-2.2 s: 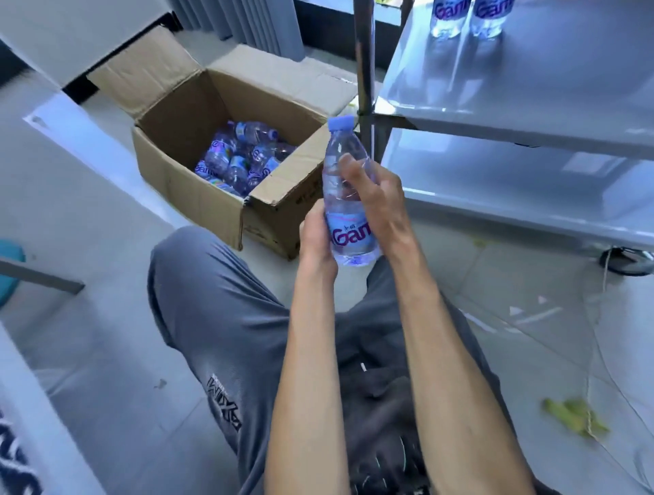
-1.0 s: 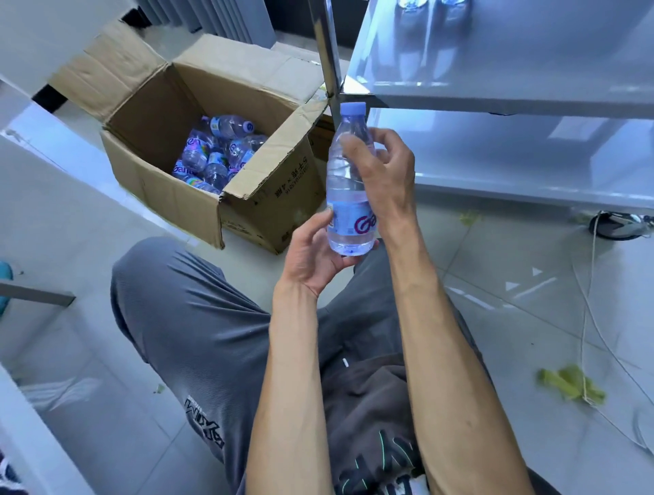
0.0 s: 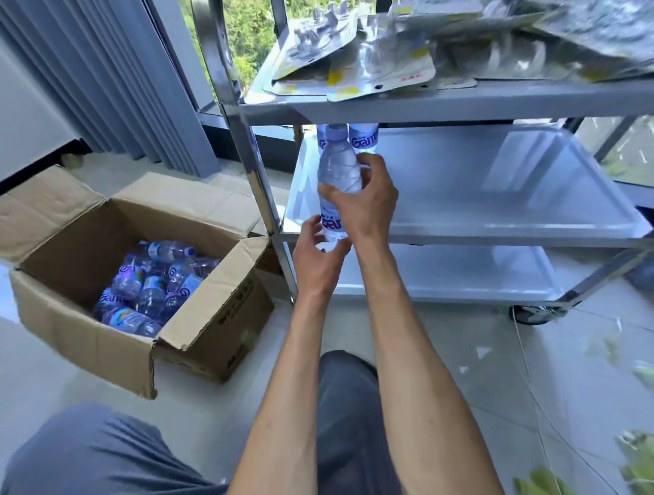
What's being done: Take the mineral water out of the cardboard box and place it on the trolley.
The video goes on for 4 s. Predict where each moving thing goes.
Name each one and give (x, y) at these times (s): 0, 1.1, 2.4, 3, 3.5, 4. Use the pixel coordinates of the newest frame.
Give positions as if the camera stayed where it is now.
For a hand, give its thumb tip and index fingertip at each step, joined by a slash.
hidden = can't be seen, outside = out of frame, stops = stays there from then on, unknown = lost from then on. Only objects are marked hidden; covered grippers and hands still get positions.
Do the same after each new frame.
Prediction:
clear water bottle with blue cap: (338, 184) (327, 152) stops
clear water bottle with blue cap: (184, 291) (184, 291) (184, 291) (188, 298) (141, 271) (194, 311)
left hand: (349, 237)/(330, 216) (238, 244)/(232, 240) (163, 294)/(153, 295) (181, 279)/(158, 293) (127, 266)/(123, 281) (182, 356)/(211, 340)
right hand: (320, 180)/(354, 160) (314, 159)/(347, 140) (188, 260)/(192, 255) (201, 256)/(198, 250) (189, 242)/(200, 246) (157, 263)/(165, 267)

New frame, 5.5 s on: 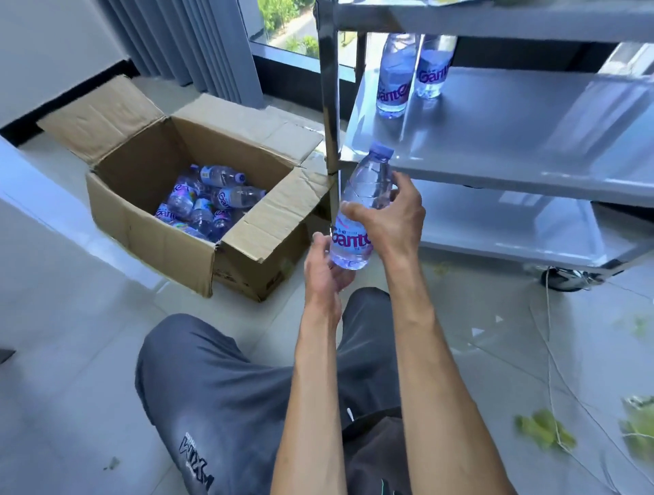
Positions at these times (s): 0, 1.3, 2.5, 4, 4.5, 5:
clear water bottle with blue cap: (361, 209) (435, 93) (427, 87) stops
clear water bottle with blue cap: (240, 197) (240, 197) (240, 197) (235, 203) (223, 180) (284, 161)
left hand: (321, 233)/(344, 238) (405, 90)/(376, 78) (237, 215)/(239, 211) (235, 218)/(237, 221) (230, 216)/(231, 221) (243, 180)/(250, 181)
right hand: (343, 205)/(372, 182) (425, 105)/(460, 82) (287, 191)/(271, 187) (241, 202)/(247, 200) (223, 151)/(238, 160) (279, 112)/(291, 127)

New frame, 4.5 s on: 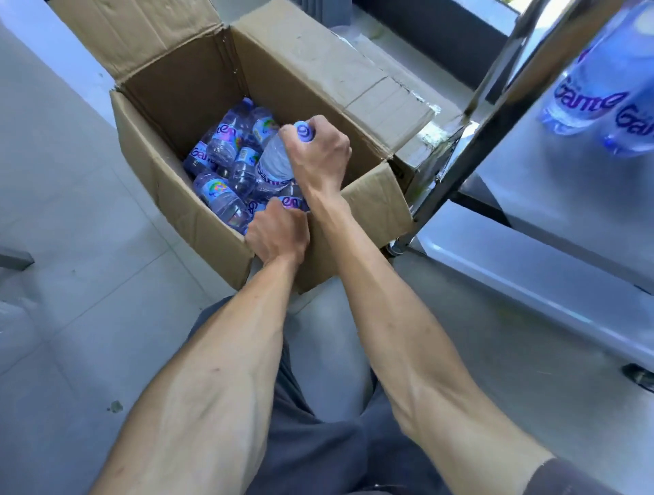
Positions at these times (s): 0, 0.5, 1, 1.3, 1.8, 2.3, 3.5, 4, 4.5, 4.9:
clear water bottle with blue cap: (588, 87) (588, 87) (588, 87) (588, 87) (588, 87) (596, 89) (606, 86) stops
clear water bottle with blue cap: (281, 158) (394, 219) (486, 248) (564, 228) outside outside outside stops
clear water bottle with blue cap: (223, 201) (223, 201) (223, 201) (223, 201) (223, 201) (223, 201) (223, 201) (220, 190) (234, 193) (232, 192)
left hand: (280, 214)/(279, 216) (313, 199)/(323, 204) (480, 274)/(518, 298) (515, 243)/(536, 267) (571, 159)/(544, 120) (578, 123)/(566, 64) (283, 198)/(272, 190) (259, 184)/(232, 198) (269, 201)/(258, 210) (268, 181)/(252, 201)
right hand: (293, 128)/(310, 148) (437, 171)/(444, 198) (477, 298)/(510, 248) (559, 264)/(601, 250) outside outside (342, 200)/(328, 183) (329, 178)/(321, 176) (326, 173)/(320, 174) (325, 172)/(320, 168)

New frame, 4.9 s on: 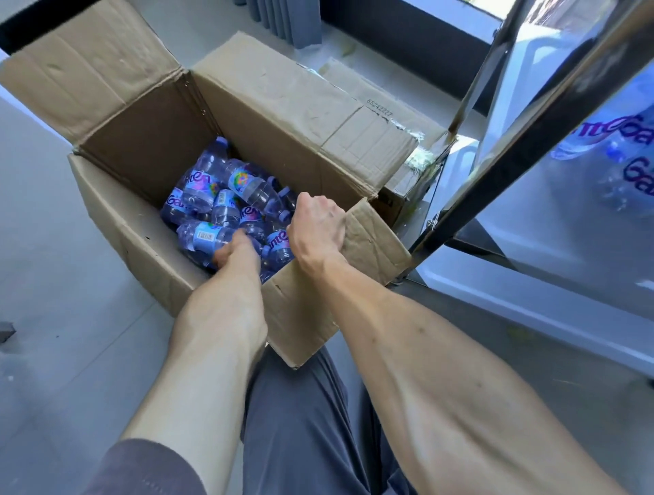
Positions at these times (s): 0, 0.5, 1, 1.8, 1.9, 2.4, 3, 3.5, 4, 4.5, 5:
clear water bottle with blue cap: (213, 240) (235, 230) (264, 222) (371, 382) (416, 428) (613, 421) (620, 171) (646, 152) stops
left hand: (248, 228)/(234, 248) (260, 221)/(254, 239) (291, 215)/(270, 226) (343, 363)/(364, 351) (399, 413)/(449, 390) (577, 494)/(552, 417) (632, 211)/(575, 183) (645, 193)/(581, 135) (305, 291)/(309, 277) (205, 267)/(206, 253) (258, 245)/(250, 249)
right hand: (306, 217)/(301, 213) (305, 213)/(301, 206) (294, 274)/(285, 197) (358, 482)/(384, 414) outside/(436, 410) (650, 434)/(622, 372) outside (645, 246)/(624, 230) (467, 304)/(456, 280) (291, 234)/(282, 213) (292, 233)/(298, 228)

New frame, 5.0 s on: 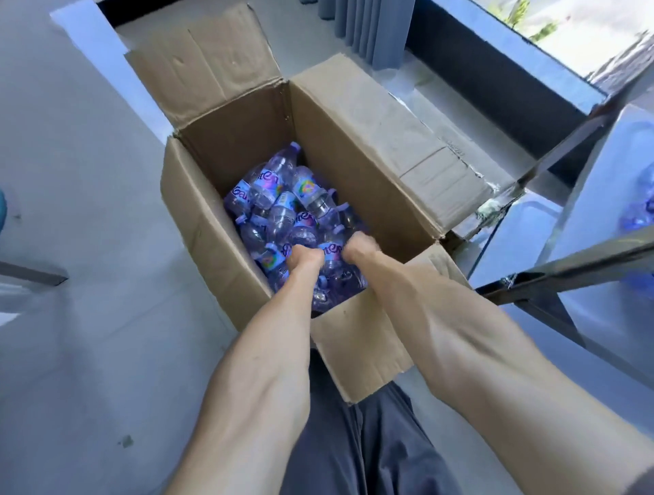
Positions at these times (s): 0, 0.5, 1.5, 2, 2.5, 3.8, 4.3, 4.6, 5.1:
clear water bottle with blue cap: (305, 235) (315, 242) (313, 229) (384, 419) (455, 491) outside outside (646, 262) outside
clear water bottle with blue cap: (335, 260) (340, 252) (387, 267) outside outside outside outside outside outside
left hand: (314, 255)/(304, 256) (341, 248)/(317, 258) (322, 264)/(319, 264) outside/(395, 465) outside outside unknown
right hand: (348, 251)/(352, 246) (344, 280)/(348, 264) (355, 273)/(394, 245) outside outside outside unknown

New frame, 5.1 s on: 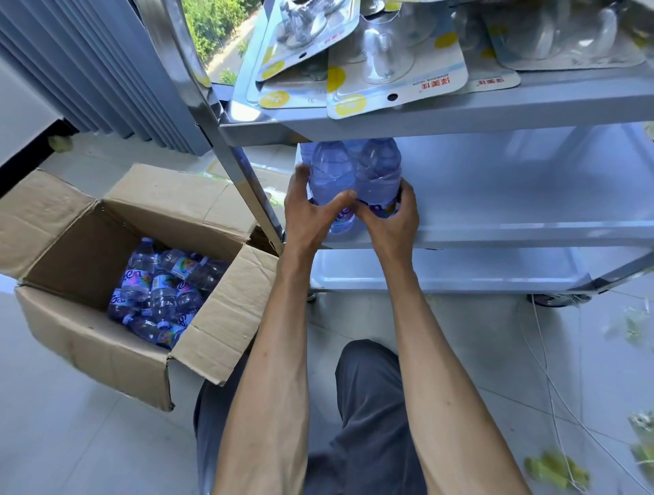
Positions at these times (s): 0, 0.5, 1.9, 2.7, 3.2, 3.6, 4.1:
clear water bottle with blue cap: (333, 184) (325, 182) (341, 169) stops
clear water bottle with blue cap: (378, 179) (369, 180) (360, 191) stops
clear water bottle with blue cap: hidden hidden hidden (168, 256) (177, 277) (157, 283) (161, 290)
clear water bottle with blue cap: hidden hidden hidden (208, 265) (215, 271) (170, 253) (222, 287)
left hand: (352, 190)/(324, 169) (340, 211)/(313, 177) (109, 323)/(112, 308) (188, 251)/(187, 249) (186, 278)/(181, 265) (161, 277)/(158, 293) (164, 308)/(170, 294)
right hand: (351, 202)/(387, 181) (348, 207)/(374, 181) (194, 285)/(188, 275) (199, 264)/(210, 263) (212, 279)/(220, 263) (166, 257)/(176, 232) (223, 284)/(234, 247)

